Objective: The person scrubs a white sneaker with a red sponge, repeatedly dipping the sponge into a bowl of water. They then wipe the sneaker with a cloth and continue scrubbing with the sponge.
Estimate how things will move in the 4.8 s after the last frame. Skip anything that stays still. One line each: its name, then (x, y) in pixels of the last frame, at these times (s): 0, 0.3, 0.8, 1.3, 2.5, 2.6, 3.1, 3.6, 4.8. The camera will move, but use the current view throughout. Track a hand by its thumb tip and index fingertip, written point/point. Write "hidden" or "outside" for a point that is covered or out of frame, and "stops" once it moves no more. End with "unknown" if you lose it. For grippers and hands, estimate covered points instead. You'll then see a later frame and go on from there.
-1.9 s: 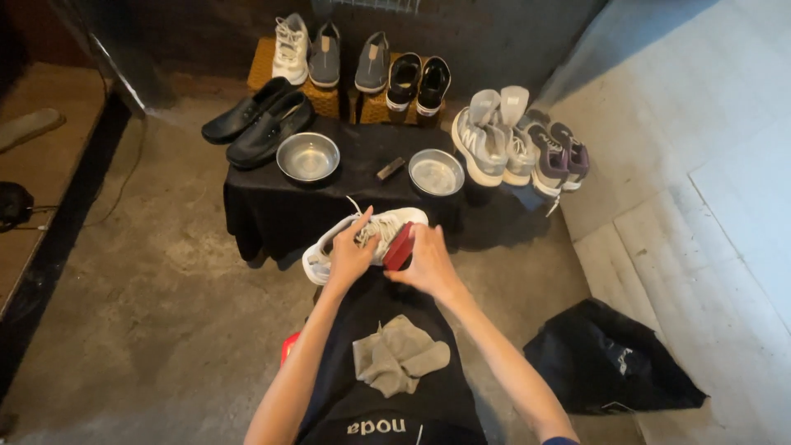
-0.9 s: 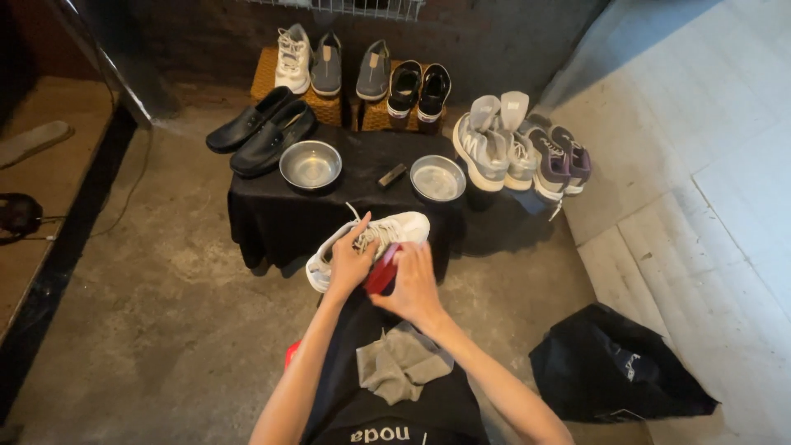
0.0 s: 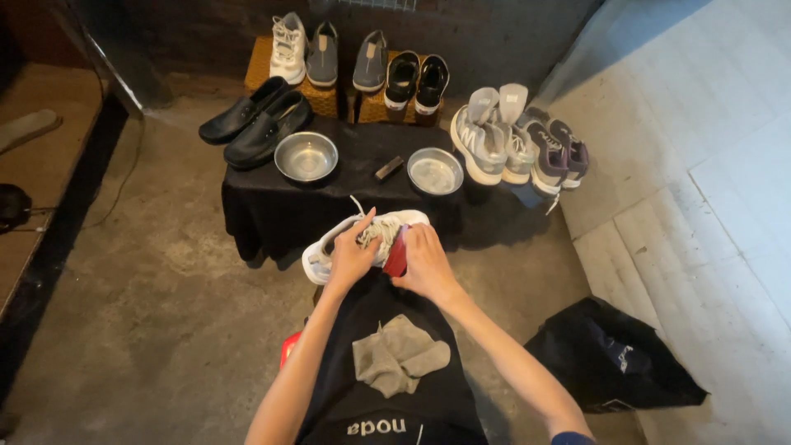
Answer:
white sneaker: (366, 245) (365, 244) (365, 245) (366, 244) (351, 243) (351, 240) (350, 244) (361, 248) (369, 248)
red sponge: (397, 252) (418, 220) (415, 212) (434, 181) (384, 189) (384, 188) (391, 185) stops
grey cloth: (399, 356) (399, 356) (399, 356) (399, 356) (399, 356) (399, 356) (399, 356) (383, 366) (416, 292)
left hand: (380, 240)/(374, 207) (379, 240)/(372, 208) (379, 239)/(374, 207) (374, 241)/(368, 209) (342, 241)/(326, 222) (342, 238)/(325, 222) (341, 236)/(324, 221) (357, 235)/(342, 219) (370, 235)/(350, 211)
right hand: (398, 280)/(406, 241) (423, 248)/(426, 198) (422, 243)/(415, 197) (422, 209)/(444, 164) (373, 201)/(392, 177) (372, 201)/(392, 175) (392, 206)/(411, 197) (380, 365)/(374, 349) (403, 263)/(414, 267)

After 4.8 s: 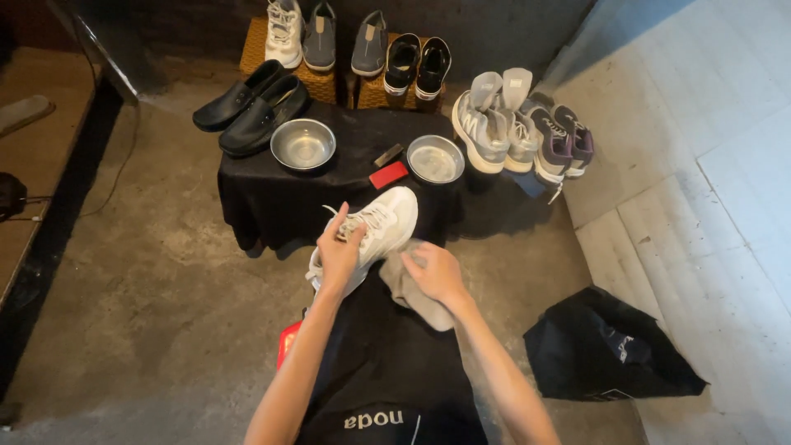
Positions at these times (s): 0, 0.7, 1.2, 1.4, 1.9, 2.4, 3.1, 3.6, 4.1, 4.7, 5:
white sneaker: (365, 240) (361, 242) (363, 240) (363, 242) (361, 238) (362, 240) (364, 222) (386, 239) (379, 230) (387, 220) (388, 231)
grey cloth: (413, 284) (402, 235) (422, 249) (397, 240) (372, 296) (370, 265) (382, 327) (382, 327) (382, 327) (367, 339) (396, 347)
left hand: (365, 226)/(345, 201) (367, 231)/(346, 206) (371, 230)/(347, 204) (372, 229)/(350, 203) (362, 230)/(340, 206) (356, 223)/(345, 205) (369, 242)/(360, 202) (370, 268)/(396, 218) (384, 215)/(371, 170) (377, 204)/(373, 160) (380, 211)/(387, 169)
right hand: (399, 255)/(411, 259) (372, 235)/(398, 221) (437, 218)/(440, 216) (388, 223)/(403, 215) (363, 285)/(376, 274) (365, 273)/(377, 258) (469, 232)/(444, 233) (449, 244)/(417, 241) (431, 256)/(403, 245) (383, 349)/(360, 326) (405, 373)/(388, 325)

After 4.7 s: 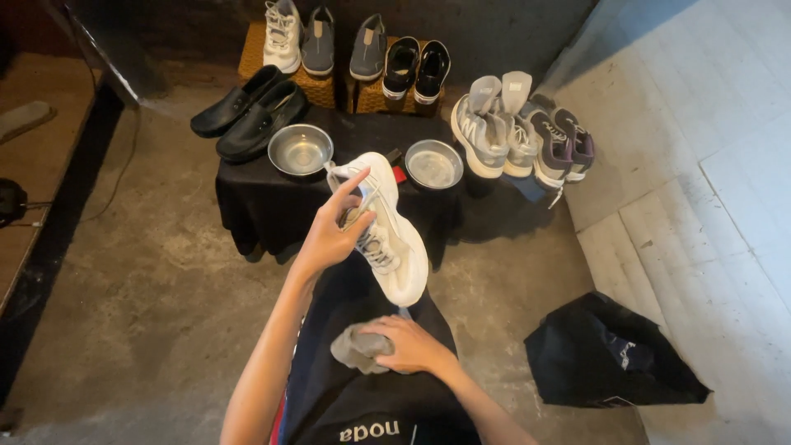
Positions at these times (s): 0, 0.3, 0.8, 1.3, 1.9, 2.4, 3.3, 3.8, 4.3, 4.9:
white sneaker: (382, 229) (383, 239) (376, 266) (367, 240) (365, 238) (378, 244) stops
red sponge: (398, 174) (398, 174) (398, 174) (382, 177) (405, 154) (433, 162) (443, 143) (453, 141) (437, 158) (442, 206)
grey cloth: (365, 346) (394, 355) (406, 345) stops
left hand: (372, 213)/(368, 168) (375, 219)/(382, 176) (375, 250)/(389, 216) (365, 232)/(377, 206) (365, 229)/(381, 206) (380, 237)/(399, 217) (381, 227)/(390, 217) stops
right hand: (380, 357)/(358, 334) (402, 381)/(386, 332) (393, 199)/(405, 187) (367, 184)/(385, 167) (389, 161)/(413, 145) (417, 170)/(442, 155) (425, 146)/(461, 128) (444, 131)/(462, 141) (424, 165)/(452, 142) (430, 210)/(449, 198)

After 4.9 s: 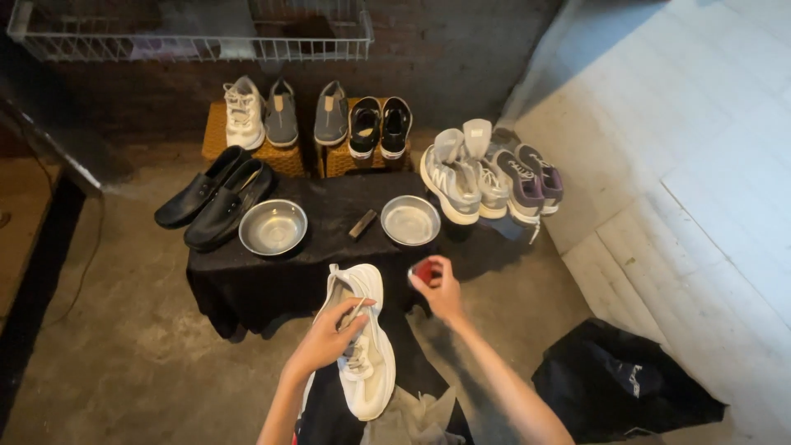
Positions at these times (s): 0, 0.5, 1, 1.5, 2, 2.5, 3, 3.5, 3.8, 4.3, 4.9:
red sponge: (423, 272) (413, 345) (389, 373) (386, 362) (387, 352) (390, 349) (392, 353) (397, 376) (386, 309) (387, 320) (391, 336)
left hand: (364, 316)/(375, 303) (367, 327)/(372, 308) (367, 334)/(360, 290) (366, 334)/(366, 281) (368, 334)/(367, 279) (370, 333)/(370, 278) (365, 328)/(365, 276) (364, 323)/(364, 277) (370, 321)/(371, 275) (369, 317)/(366, 274) (376, 315)/(377, 273)
right hand: (412, 277)/(429, 260) (401, 373)/(416, 324) (378, 410)/(384, 351) (375, 400)/(378, 343) (371, 387)/(379, 330) (377, 384)/(384, 326) (380, 389)/(385, 330) (392, 416)/(391, 355) (373, 340)/(385, 288) (375, 350)/(385, 296) (378, 364)/(390, 310)

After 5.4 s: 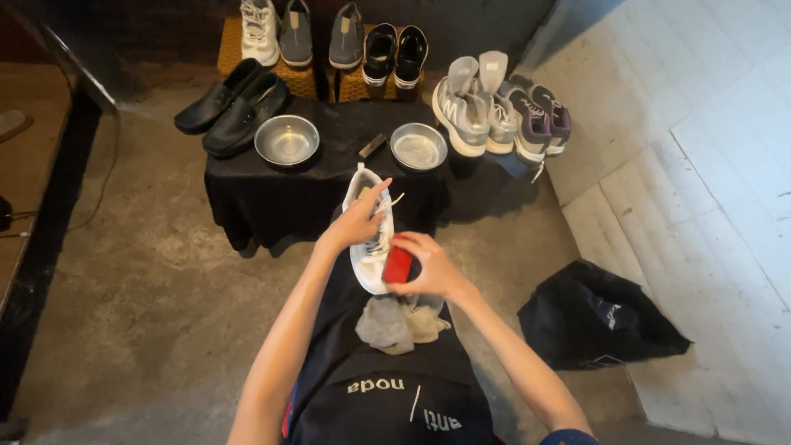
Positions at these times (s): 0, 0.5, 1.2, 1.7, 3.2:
white sneaker: (371, 231) (369, 228) (361, 223) stops
red sponge: (398, 262) (407, 243) (409, 240) (394, 240) (405, 227)
left hand: (384, 215)/(391, 179) (376, 213)/(382, 177) (373, 207)/(381, 176) (366, 203)/(369, 179) (369, 203)/(360, 163)
right hand: (388, 292)/(391, 242) (392, 267)/(405, 222) (396, 261)/(408, 216) (384, 269)/(388, 218) (396, 251)/(398, 202)

